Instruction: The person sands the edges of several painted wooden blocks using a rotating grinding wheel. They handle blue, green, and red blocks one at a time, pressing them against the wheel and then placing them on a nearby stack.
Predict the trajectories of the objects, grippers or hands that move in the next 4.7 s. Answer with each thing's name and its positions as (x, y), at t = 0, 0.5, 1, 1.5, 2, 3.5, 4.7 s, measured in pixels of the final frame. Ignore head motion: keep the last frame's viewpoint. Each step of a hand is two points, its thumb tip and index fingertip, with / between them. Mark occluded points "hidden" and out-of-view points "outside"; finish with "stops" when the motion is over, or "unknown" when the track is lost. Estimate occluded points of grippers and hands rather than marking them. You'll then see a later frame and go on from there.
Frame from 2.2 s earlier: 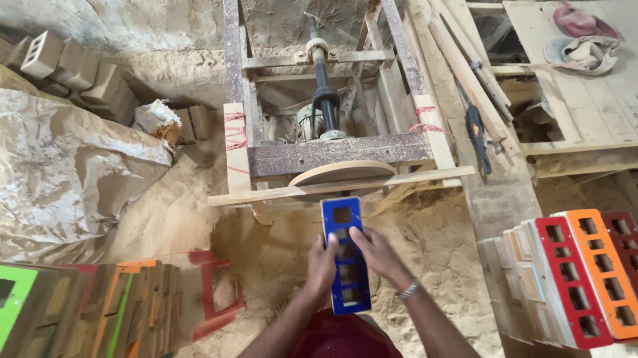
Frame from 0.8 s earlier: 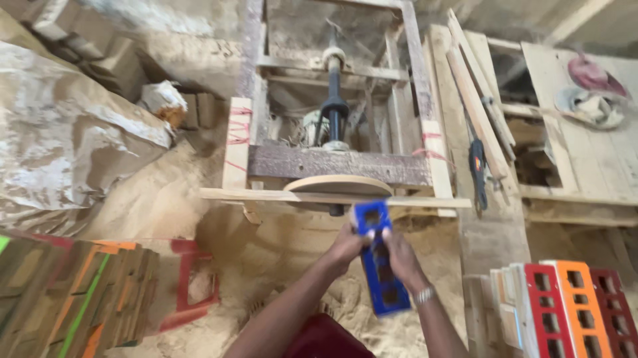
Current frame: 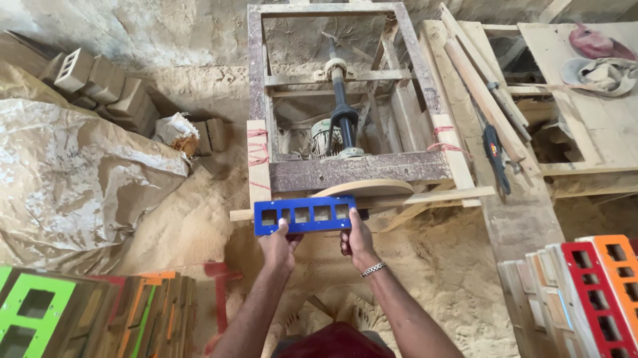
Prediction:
dark blue-faced wooden block with cutouts: (305, 216) (334, 218) (396, 208) (411, 269) (359, 259) (411, 271) (382, 290)
left hand: (283, 222)/(278, 216) (314, 226)/(310, 219) (380, 217)/(375, 217) (386, 281)/(372, 255) (344, 232)/(357, 237) (382, 255)/(378, 247) (369, 262)/(365, 247)
right hand: (353, 209)/(346, 228) (386, 208)/(381, 227) (448, 199)/(439, 218) (421, 261)/(429, 252) (368, 233)/(353, 249) (436, 252)/(438, 240) (406, 298)/(414, 278)

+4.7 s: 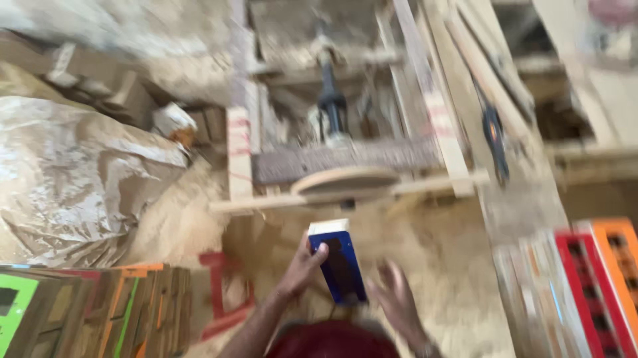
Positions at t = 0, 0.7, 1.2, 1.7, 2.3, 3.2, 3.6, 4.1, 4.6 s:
dark blue-faced wooden block with cutouts: (338, 265) (322, 245) (316, 235) (283, 222) (355, 213) (334, 249) (307, 251) (316, 233) (297, 214)
left hand: (324, 237)/(322, 223) (290, 271)/(296, 269) (296, 258)/(311, 258) (253, 233)/(255, 230) (323, 208)/(328, 200) (323, 221)/(324, 208) (290, 259)/(289, 254) (297, 259)/(311, 260) (267, 222)/(273, 224)
right hand: (363, 270)/(376, 249) (354, 208)/(347, 214) (333, 185)/(338, 200) (329, 210)/(325, 214) (389, 205)/(387, 210) (363, 255)/(368, 252) (336, 211)/(326, 209) (329, 187)/(330, 198) (339, 192)/(331, 200)

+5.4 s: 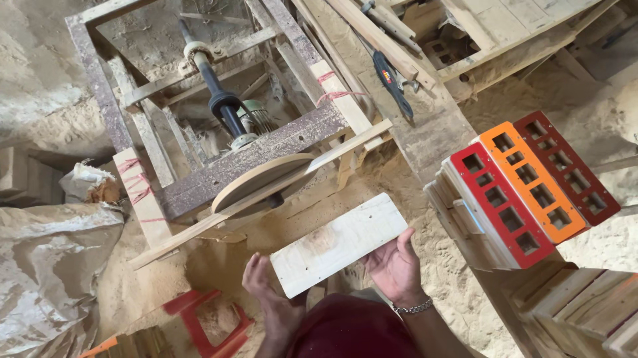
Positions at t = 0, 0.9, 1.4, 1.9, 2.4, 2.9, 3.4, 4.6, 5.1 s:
dark blue-faced wooden block with cutouts: (339, 245) (517, 146) (504, 123) (499, 129) (494, 135) (489, 141) stops
green-faced wooden block with cutouts: hidden hidden hidden outside outside (251, 271) (233, 237) (280, 193) (305, 181)
left hand: (310, 279)/(262, 263) (316, 275)/(313, 258) (304, 290)/(306, 286) outside outside (257, 291)/(265, 291) (215, 258)/(218, 257) (270, 210)/(272, 216) (292, 202)/(293, 200)
right hand: (413, 227)/(371, 216) (452, 198)/(466, 184) (463, 168)/(461, 154) unknown

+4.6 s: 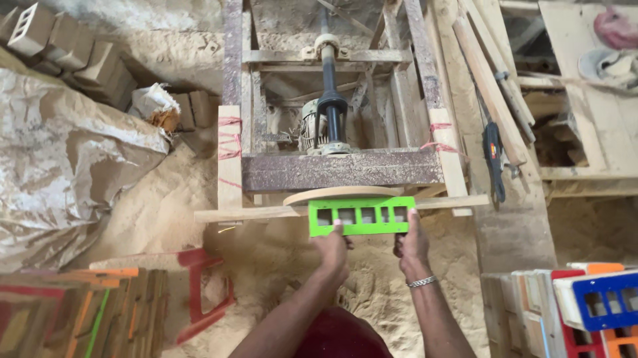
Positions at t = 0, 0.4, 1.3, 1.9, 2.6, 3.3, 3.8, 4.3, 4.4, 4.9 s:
green-faced wooden block with cutouts: (362, 216) (400, 221) (325, 275) (338, 256) (400, 261) (295, 226) (302, 218) (384, 208) (393, 207) (369, 305)
left hand: (338, 222)/(334, 227) (370, 231)/(366, 227) (313, 256)/(316, 252) (326, 239)/(328, 239) (388, 248)/(387, 241) (267, 232)/(263, 222) (278, 224)/(271, 214) (362, 215)/(352, 210) (371, 214)/(364, 209) (363, 301)/(355, 269)
right hand: (412, 211)/(402, 228) (446, 225)/(431, 229) (336, 248)/(324, 249) (345, 226)/(333, 242) (404, 235)/(393, 246) (344, 228)/(333, 244) (356, 210)/(344, 230) (436, 202)/(421, 218) (448, 201)/(429, 215) (384, 277)/(391, 267)

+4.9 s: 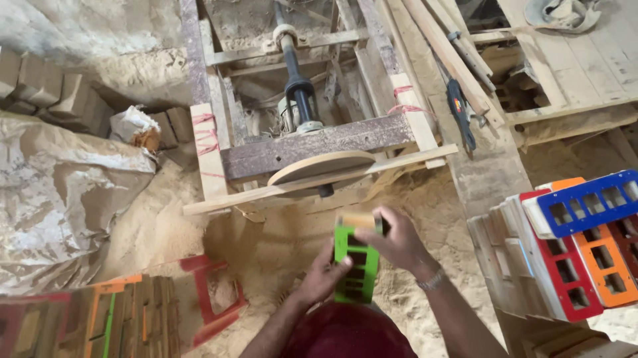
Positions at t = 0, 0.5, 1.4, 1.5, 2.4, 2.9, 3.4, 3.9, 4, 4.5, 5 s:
green-faced wooden block with cutouts: (356, 261) (306, 231) (351, 220) (357, 217) (358, 216) (341, 200) (322, 245) (315, 257) (314, 252) (310, 228) (288, 219)
left hand: (350, 259)/(340, 233) (290, 210)/(300, 213) (335, 198)/(335, 203) (341, 195)/(342, 201) (320, 211)/(321, 205) (304, 194)/(313, 193) (302, 216)/(301, 205) (298, 263)/(296, 245) (286, 273)/(289, 266) (287, 258)/(301, 253) (252, 230)/(261, 236)
right hand: (363, 229)/(371, 221) (308, 196)/(299, 212) (354, 185)/(345, 198) (359, 182)/(351, 196) (396, 207)/(385, 211) (379, 192)/(369, 202) (353, 252)/(351, 247) (334, 226)/(328, 215) (339, 215)/(328, 209) (325, 183)/(327, 199) (323, 185)/(319, 197)

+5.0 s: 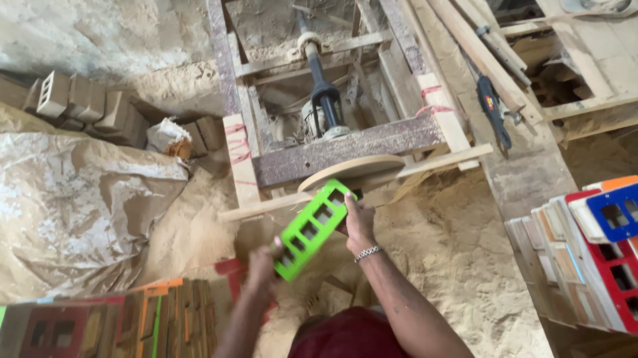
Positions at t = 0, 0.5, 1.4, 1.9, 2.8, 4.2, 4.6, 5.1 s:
green-faced wooden block with cutouts: (314, 230) (361, 265) (363, 231) (360, 219) (334, 246) (363, 253) (351, 231) (332, 187)
left hand: (279, 242)/(288, 247) (320, 265)/(318, 253) (329, 207)/(340, 207) (326, 207)/(334, 205) (317, 271)/(324, 271) (344, 291)/(316, 270) (325, 256)/(329, 251) (305, 196)/(311, 198)
right hand: (347, 195)/(344, 207) (399, 245)/(394, 248) (399, 229)/(386, 241) (395, 210)/(392, 218) (356, 201)/(347, 205) (426, 244)/(396, 234) (408, 220)/(386, 218) (375, 177)/(369, 182)

